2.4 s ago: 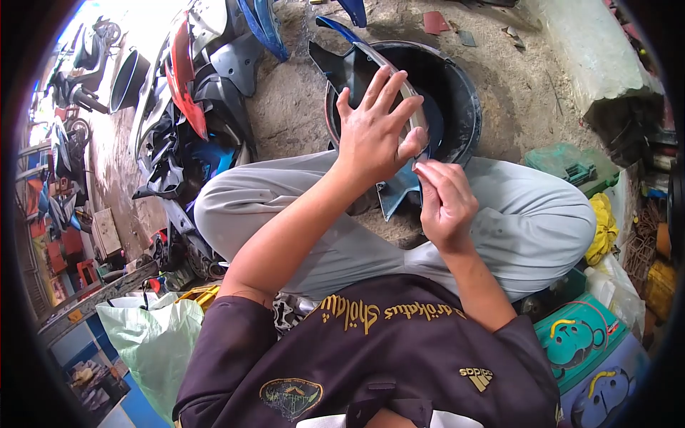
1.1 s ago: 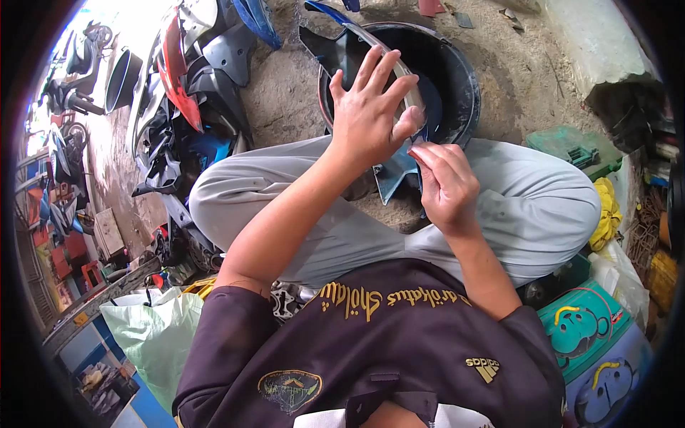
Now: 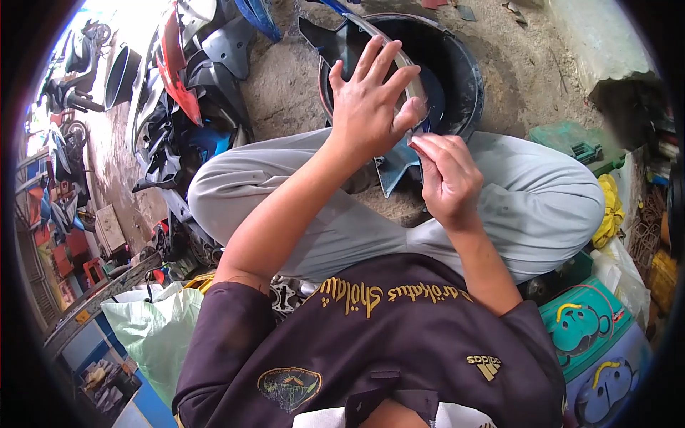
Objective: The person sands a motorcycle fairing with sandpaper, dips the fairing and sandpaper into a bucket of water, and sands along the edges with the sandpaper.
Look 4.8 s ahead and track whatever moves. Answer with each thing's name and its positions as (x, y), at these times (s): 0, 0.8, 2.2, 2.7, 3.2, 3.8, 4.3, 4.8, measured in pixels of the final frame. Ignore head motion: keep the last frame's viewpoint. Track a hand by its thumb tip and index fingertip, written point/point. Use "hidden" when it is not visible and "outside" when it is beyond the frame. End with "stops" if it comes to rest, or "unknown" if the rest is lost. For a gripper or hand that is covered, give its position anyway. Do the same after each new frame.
blue and beige motorcycle fairing: (402, 80) hidden (405, 80) (404, 79) (404, 87) (390, 87) (384, 87) (384, 89)
small piece of sandpaper: (413, 139) (415, 135) (404, 143) (421, 130) (420, 132) (395, 152) (398, 140) (400, 132)
right hand: (418, 151)/(417, 137) (421, 149)/(420, 136) (416, 151)/(414, 139) (428, 140)/(426, 130) (424, 144)/(424, 134) (408, 166)/(401, 151) (407, 155)/(400, 142) (407, 149)/(402, 132)

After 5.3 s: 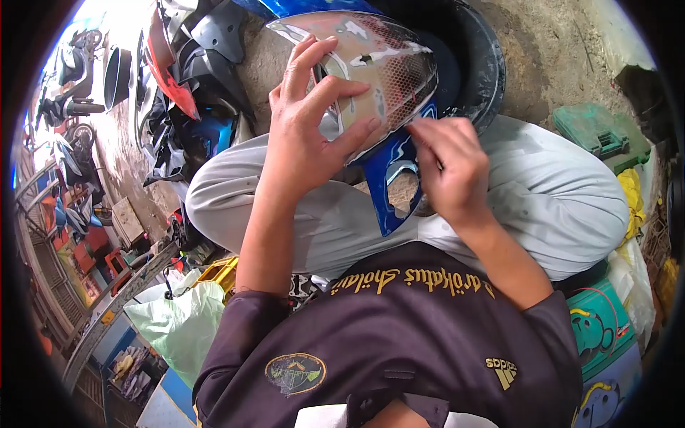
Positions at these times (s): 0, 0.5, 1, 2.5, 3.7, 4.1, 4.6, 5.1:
blue and beige motorcycle fairing: (374, 81) (369, 80) hidden (365, 78) stops
small piece of sandpaper: (410, 126) (416, 119) (422, 114) (400, 129) (411, 120) (384, 139) (387, 140) (381, 145)
right hand: (418, 146)/(415, 124) (431, 141)/(417, 114) (429, 131)/(423, 111) (414, 148)/(403, 128) (416, 136)/(415, 123) (401, 152)/(389, 138) (398, 155)/(388, 142) (393, 162)/(383, 150)

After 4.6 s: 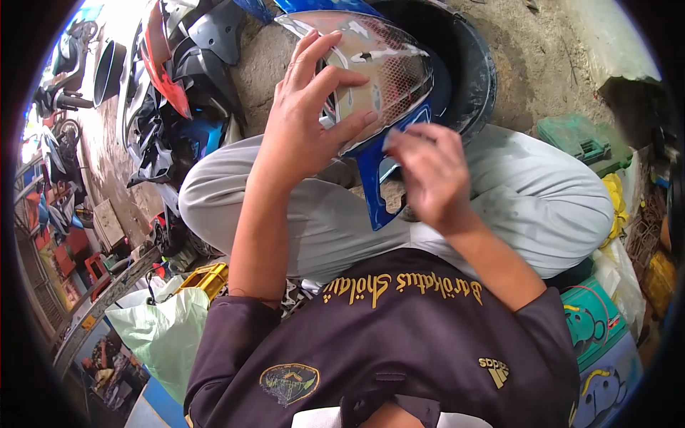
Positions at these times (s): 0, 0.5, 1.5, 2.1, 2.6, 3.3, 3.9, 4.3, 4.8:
small piece of sandpaper: (392, 140) (386, 144) (421, 117) (405, 127) (387, 137) (411, 123) (404, 122) (427, 109) (376, 139)
right hand: (401, 155)/(393, 141) (397, 161)/(389, 149) (423, 132)/(422, 117) (412, 138)/(405, 127) (395, 152)/(392, 136) (415, 136)/(411, 121) (408, 135)/(405, 126) (433, 117)/(427, 105) (388, 154)/(381, 138)

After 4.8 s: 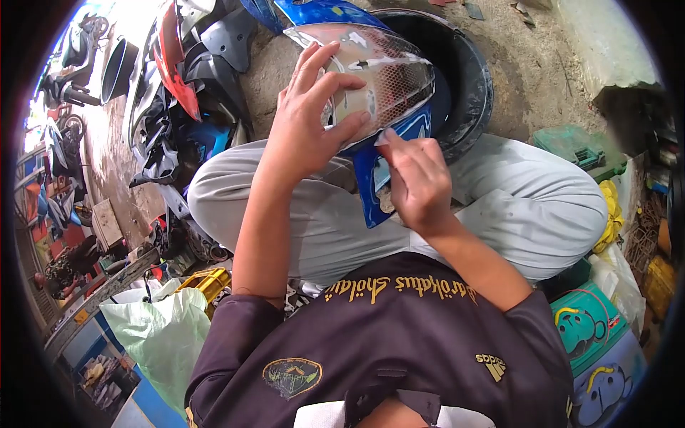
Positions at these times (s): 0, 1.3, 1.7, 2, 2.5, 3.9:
small piece of sandpaper: (383, 139) (384, 145) (387, 142) (393, 136) (412, 120) (425, 109)
left hand: (364, 117)/(359, 85) (365, 119)/(362, 86) (363, 119)/(361, 87) (362, 120)/(360, 87) (355, 119)/(355, 86) (347, 130)/(340, 96)
right hand: (394, 154)/(387, 138) (393, 167)/(384, 146) (405, 154)/(396, 137) (405, 147)/(398, 135) (417, 134)/(410, 124) (424, 123)/(421, 114)

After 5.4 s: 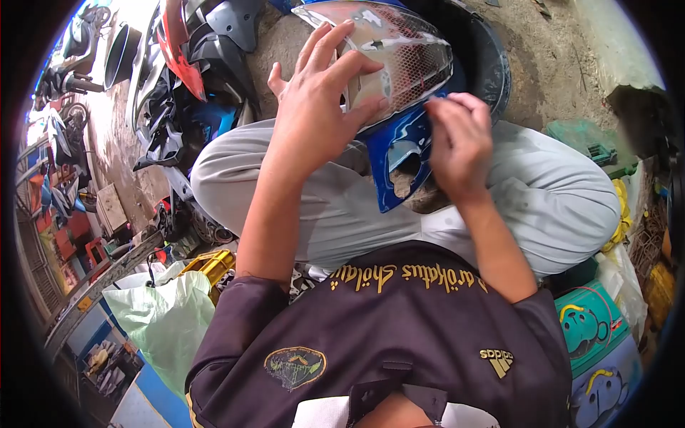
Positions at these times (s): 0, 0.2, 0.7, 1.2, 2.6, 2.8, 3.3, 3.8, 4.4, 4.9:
blue and beige motorcycle fairing: (385, 65) (384, 66) (386, 65) (387, 66) (398, 68) (402, 69) (410, 71) stops
small piece of sandpaper: (431, 103) (418, 111) (389, 131) (428, 106) (400, 130) (405, 131) (416, 131) (416, 135) (431, 120) (425, 125)
left hand: (374, 105)/(368, 69) (370, 104)/(365, 69) (371, 103)/(365, 68) (374, 104)/(369, 67) (392, 92)/(390, 62) (400, 91)/(398, 64) (412, 90)/(412, 65) (413, 92)/(413, 64) (415, 97)/(412, 67) (412, 89)/(414, 67)
right hand: (433, 122)/(428, 107) (422, 130)/(417, 115) (396, 156)/(389, 135) (428, 125)/(424, 109) (410, 150)/(404, 132) (415, 153)/(407, 138) (424, 151)/(418, 134) (429, 149)/(423, 131) stops

